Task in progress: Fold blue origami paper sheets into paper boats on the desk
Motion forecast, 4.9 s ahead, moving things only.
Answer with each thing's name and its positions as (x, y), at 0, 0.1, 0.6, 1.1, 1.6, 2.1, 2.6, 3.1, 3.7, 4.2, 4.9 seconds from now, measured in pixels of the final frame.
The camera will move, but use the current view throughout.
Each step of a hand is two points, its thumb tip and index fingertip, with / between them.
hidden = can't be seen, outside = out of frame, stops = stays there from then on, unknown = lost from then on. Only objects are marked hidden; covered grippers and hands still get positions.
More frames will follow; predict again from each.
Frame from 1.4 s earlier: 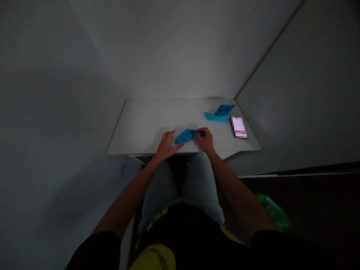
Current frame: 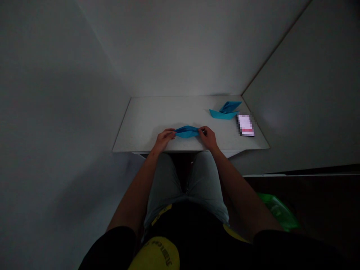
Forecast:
blue origami paper: (187, 132) (187, 131) (187, 132) (188, 134) (192, 135) (191, 139) (195, 135) (194, 139) (195, 139) (192, 133) (186, 130)
left hand: (175, 133)/(176, 134) (174, 134)/(175, 135) (178, 138)/(178, 139) (181, 138)/(179, 135) (186, 141)/(189, 143) (189, 144)/(188, 145) (190, 138)/(191, 129) (188, 135)/(188, 132) (193, 130)/(193, 130) (169, 119)/(172, 121) (163, 112)/(160, 110)
right hand: (198, 129)/(198, 131) (198, 128)/(198, 130) (195, 128)/(195, 131) (193, 130)/(192, 131) (194, 129)/(193, 132) (194, 135)/(194, 129) (198, 138)/(197, 126) (197, 133)/(197, 133) (198, 134)/(199, 136) (207, 128)/(206, 127) (208, 124)/(211, 127)

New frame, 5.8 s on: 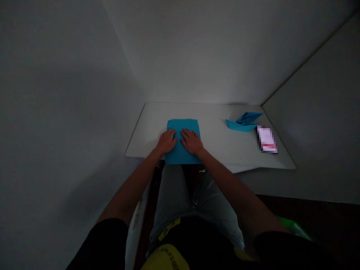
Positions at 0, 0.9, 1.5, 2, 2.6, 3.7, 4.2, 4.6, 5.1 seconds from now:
blue origami paper: (183, 141) (158, 132) (150, 133) stops
blue origami paper: (241, 127) (239, 125) (202, 141) (203, 148) (205, 146) (208, 140) (207, 138) (208, 140) (208, 143)
left hand: (177, 138)/(177, 132) (174, 139)/(171, 129) (200, 139)/(195, 130) (200, 142)/(200, 141) (198, 142)/(199, 138) (205, 145)/(203, 137) (201, 142)/(200, 134) (204, 137)/(205, 135) (205, 138)/(205, 137)
right hand: (180, 140)/(179, 132) (236, 131)/(241, 124) (206, 147)/(201, 146) (203, 141)/(205, 142) (209, 139)/(209, 141) (206, 144)/(210, 136) (210, 139)/(206, 140) (208, 141)/(204, 140) (206, 144)/(207, 142)

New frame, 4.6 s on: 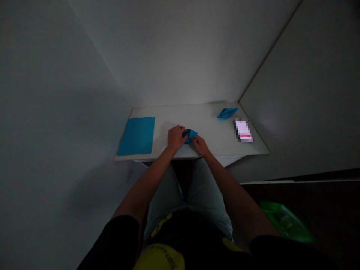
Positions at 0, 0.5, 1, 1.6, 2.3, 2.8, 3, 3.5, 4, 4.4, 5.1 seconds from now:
blue origami paper: (190, 137) (190, 139) (185, 141) (180, 138) (187, 141) (187, 146) (186, 145) (187, 145) (187, 137) (185, 134) (186, 139)
left hand: (187, 134)/(188, 132) (187, 135)/(188, 134) (171, 124)/(172, 126) (159, 122)/(159, 122) (188, 151)/(189, 143) (176, 134)/(172, 128) (176, 128)/(175, 128) (174, 131)/(174, 127) (183, 141)/(181, 134) (182, 142)/(178, 131) (180, 137)/(172, 133)
right hand: (190, 138)/(188, 137) (189, 140)/(191, 138) (197, 134)/(198, 134) (200, 132)/(203, 131) (194, 142)/(191, 136) (189, 149)/(188, 141) (189, 149)/(187, 141) (189, 148)/(187, 140) (187, 139)/(188, 132) (186, 137)/(187, 129) (186, 142)/(188, 133)

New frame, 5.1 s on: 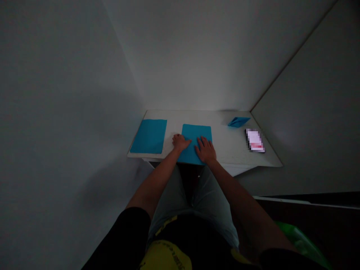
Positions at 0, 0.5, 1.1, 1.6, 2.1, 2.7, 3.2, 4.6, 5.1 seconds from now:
blue origami paper: (196, 143) (194, 144) (158, 136) (161, 136) (149, 136) stops
blue origami paper: (238, 121) (238, 121) (238, 121) (238, 121) (239, 121) (198, 137) (195, 143) stops
left hand: (190, 141)/(182, 137) (188, 139)/(180, 135) (147, 132)/(144, 127) (174, 141)/(169, 135) (168, 140)/(158, 133) (195, 140)/(189, 134) (192, 140)/(188, 134) (197, 140)/(193, 138) (193, 138)/(193, 138)
right hand: (196, 146)/(198, 138) (196, 147)/(198, 139) (191, 143)/(193, 135) (196, 143)/(198, 136) (226, 129)/(228, 124) (193, 152)/(192, 144) (198, 149)/(195, 143) (199, 148)/(197, 145) (195, 149)/(195, 144)

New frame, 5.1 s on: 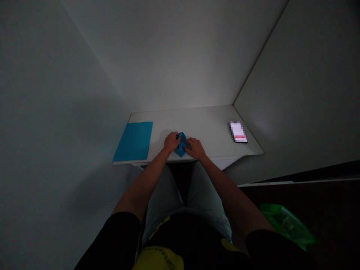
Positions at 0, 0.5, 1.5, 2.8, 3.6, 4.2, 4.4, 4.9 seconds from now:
blue origami paper: (181, 144) (182, 139) (182, 140) (180, 150) (183, 150) (186, 138) stops
left hand: (180, 137)/(180, 137) (175, 126)/(174, 128) (175, 139)/(176, 143) (174, 144)/(178, 139) (170, 144)/(171, 146) (169, 137)/(169, 138) (167, 135)/(166, 135) (191, 148)/(190, 138)
right hand: (184, 147)/(183, 143) (186, 145)/(185, 137) (184, 146)/(183, 138) (182, 144)/(184, 143) (198, 134)/(199, 137) (204, 128)/(206, 129) (207, 127)/(208, 129) (195, 146)/(191, 142)

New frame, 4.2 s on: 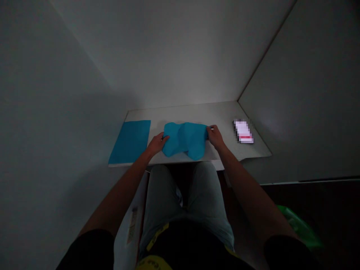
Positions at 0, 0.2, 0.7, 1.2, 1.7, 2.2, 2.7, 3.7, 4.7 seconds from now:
blue origami paper: (131, 141) (131, 141) (131, 141) (131, 141) (131, 141) hidden hidden (160, 131) (143, 143)
blue origami paper: (186, 140) (187, 141) (186, 141) (185, 147) (156, 140) (134, 142) (154, 143) (183, 142) (192, 150)
left hand: (168, 137)/(168, 138) (166, 135)/(164, 134) (192, 149)/(190, 137) (174, 142)/(162, 136) (146, 131)/(142, 128) (147, 140)/(140, 133) (168, 144)/(160, 136) (167, 146)/(160, 138) (181, 155)/(179, 143)
right hand: (206, 127)/(208, 129) (209, 126)/(210, 127) (196, 147)/(191, 142) (187, 162)/(190, 151) (191, 151)/(190, 144) (189, 150)/(191, 142) (189, 150)/(191, 142) (196, 151)/(194, 142) (200, 155)/(200, 142)

